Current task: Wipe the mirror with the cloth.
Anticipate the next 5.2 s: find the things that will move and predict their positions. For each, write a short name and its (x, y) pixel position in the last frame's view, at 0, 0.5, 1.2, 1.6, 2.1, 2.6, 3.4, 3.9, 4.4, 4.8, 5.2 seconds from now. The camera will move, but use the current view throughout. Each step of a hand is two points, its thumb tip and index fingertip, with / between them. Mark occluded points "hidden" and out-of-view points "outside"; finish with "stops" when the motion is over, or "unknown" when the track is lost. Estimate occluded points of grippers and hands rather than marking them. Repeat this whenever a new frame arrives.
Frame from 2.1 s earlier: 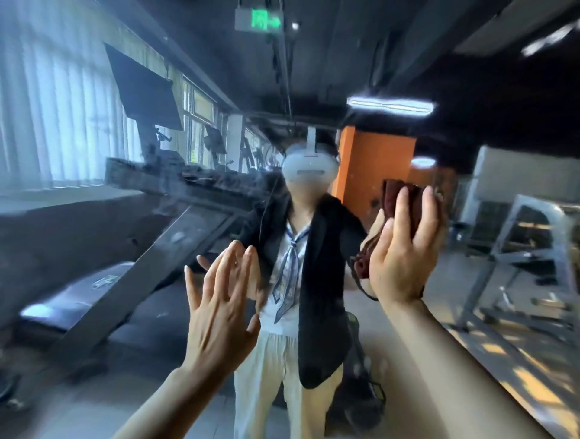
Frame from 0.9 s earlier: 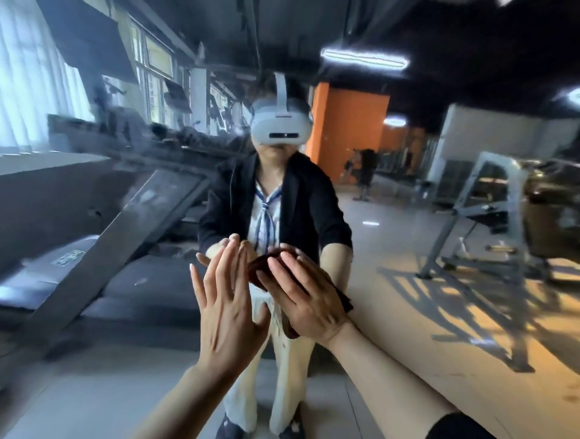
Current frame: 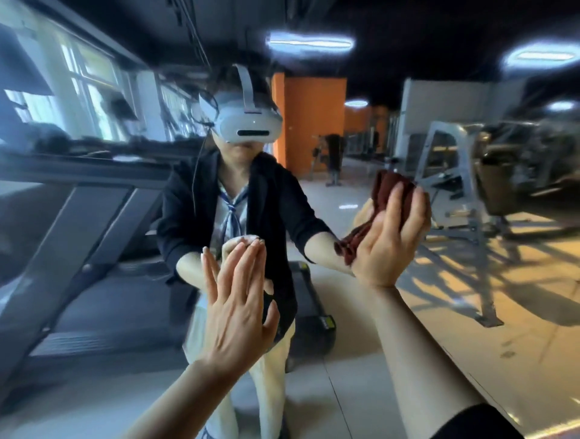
dark red cloth: (385, 206) (283, 258) (238, 311) (229, 330) (252, 331) (302, 343) (336, 265) (360, 239) (296, 177) (231, 33) (405, 56)
left hand: (271, 297)/(255, 242) (222, 349)/(196, 287) (185, 398)/(156, 340) (205, 391)/(181, 336) (209, 406)/(194, 342) (233, 395)/(220, 334) (314, 331)/(312, 287) (342, 289)/(342, 244) (236, 210)/(251, 132) (152, 127)/(122, 30) (207, 103)/(201, 9)
right hand: (390, 211)/(401, 188) (279, 265)/(283, 241) (243, 317)/(234, 296) (214, 343)/(216, 317) (237, 341)/(247, 315) (293, 348)/(310, 328) (323, 277)/(331, 253) (346, 250)/(358, 223) (285, 182)/(282, 145) (224, 49)/outside (407, 42)/(430, 18)

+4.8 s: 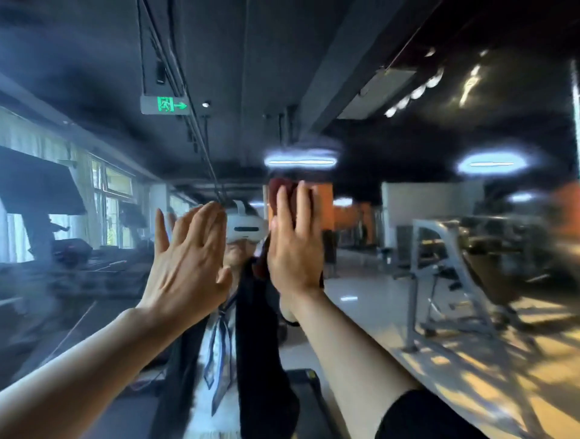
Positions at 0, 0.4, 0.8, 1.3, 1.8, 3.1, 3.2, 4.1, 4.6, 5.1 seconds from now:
dark red cloth: (285, 208) (397, 211) (303, 131) (53, 111) outside (70, 153) (58, 155) (179, 155) (145, 164) (112, 224)
left hand: (225, 268)/(217, 211) (264, 248)/(265, 194) (243, 226)/(239, 177) outside outside outside outside (33, 231)/(13, 183) (36, 230)/(7, 182) (32, 256)/(12, 198)
right hand: (280, 218)/(287, 191) (397, 205)/(408, 189) (298, 127)/(308, 104) (55, 127)/(45, 90) outside (64, 154)/(76, 122) (49, 157)/(65, 127) (173, 156)/(184, 128) (147, 170)/(144, 138) (115, 229)/(108, 201)

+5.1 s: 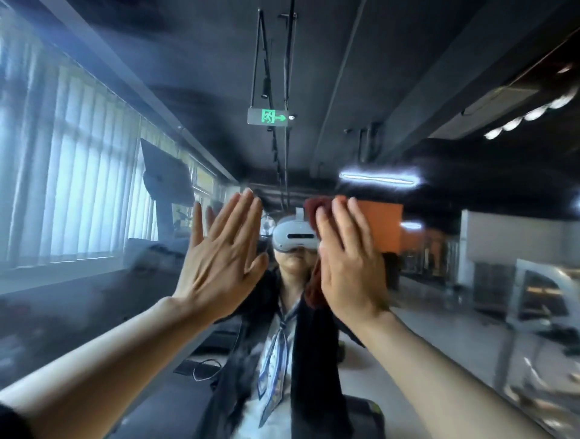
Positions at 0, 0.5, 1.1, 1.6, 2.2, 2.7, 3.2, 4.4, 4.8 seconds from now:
dark red cloth: (326, 231) (243, 267) (209, 273) (184, 221) (131, 268) (120, 227) (117, 266) (204, 326) (308, 348)
left hand: (267, 250)/(256, 198) (204, 312)/(160, 234) (183, 322)/(145, 242) (151, 362)/(102, 272) (138, 352)/(99, 275) (106, 294)/(64, 240) (105, 326)/(62, 268) (184, 434)/(162, 348) outside/(215, 368)
right hand: (329, 236)/(325, 209) (249, 270)/(232, 247) (218, 266)/(193, 251) (188, 213)/(172, 194) (141, 269)/(119, 247) (131, 229)/(104, 204) (126, 266)/(104, 245) (202, 333)/(200, 301) (313, 354)/(314, 322)

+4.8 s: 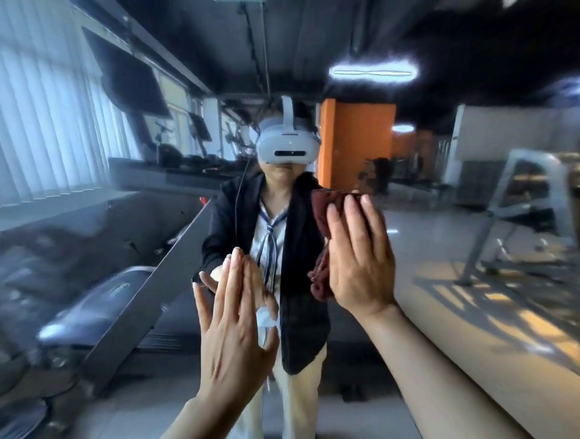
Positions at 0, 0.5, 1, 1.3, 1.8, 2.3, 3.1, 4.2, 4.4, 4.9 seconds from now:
dark red cloth: (334, 226) (342, 259) (196, 283) (261, 302) (335, 291) (432, 278) (440, 326) (242, 91) (97, 67) (121, 44)
left hand: (269, 325)/(242, 253) (242, 378)/(209, 296) (189, 388)/(146, 319) (234, 383)/(193, 315) (301, 382)/(283, 306) (352, 369)/(332, 303) (356, 359)/(357, 312) (156, 201)/(148, 140) (42, 187)/(22, 124) outside
right hand: (339, 232)/(340, 201) (340, 265)/(351, 241) (190, 298)/(182, 268) (266, 310)/(252, 286) (328, 303)/(326, 276) (426, 283)/(437, 260) (430, 336)/(441, 313) (237, 97)/(247, 56) (99, 89)/(86, 27) (105, 29)/outside

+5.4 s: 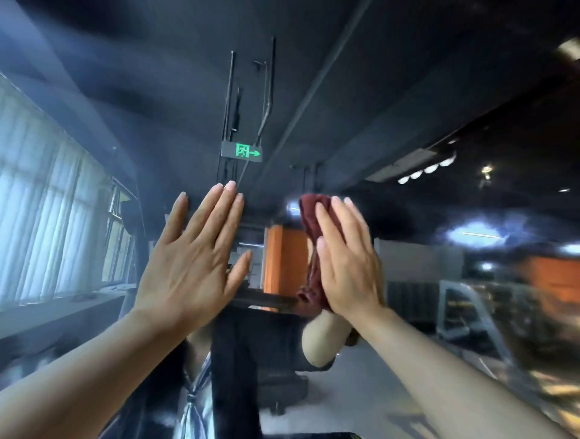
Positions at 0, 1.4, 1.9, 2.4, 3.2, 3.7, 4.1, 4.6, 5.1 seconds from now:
dark red cloth: (324, 234) (389, 182) (496, 220) (449, 227) (277, 288) (310, 372) (377, 348) (413, 358) (436, 405)
left hand: (247, 245)/(231, 193) (374, 265)/(359, 216) (425, 284)/(404, 243) (333, 307)/(297, 254) (260, 388)/(235, 310) outside/(260, 384) outside/(297, 410) outside outside
right hand: (328, 234)/(327, 204) (394, 184)/(388, 160) (496, 217)/(496, 201) (446, 230)/(455, 207) (280, 300)/(262, 269) (308, 386)/(301, 348) (368, 353)/(373, 318) (412, 360)/(413, 330) (432, 412)/(432, 380)

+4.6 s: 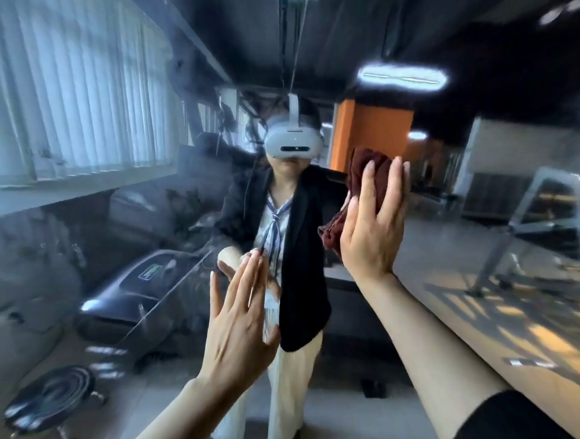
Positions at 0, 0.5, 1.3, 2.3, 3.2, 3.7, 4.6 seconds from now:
dark red cloth: (366, 190) (387, 237) (345, 364) (251, 322) (220, 232) (219, 221) (171, 349)
left hand: (278, 319)/(263, 262) (298, 360)/(291, 302) (302, 376)/(290, 312) (223, 375)/(202, 309) (172, 364)/(146, 304) (160, 357)/(133, 297) (118, 361)/(102, 303)
right hand: (363, 191)/(376, 164) (383, 243)/(387, 215) (353, 375)/(326, 359) (257, 334)/(234, 315) (227, 238)/(217, 209) (221, 228)/(216, 200) (169, 361)/(141, 344)

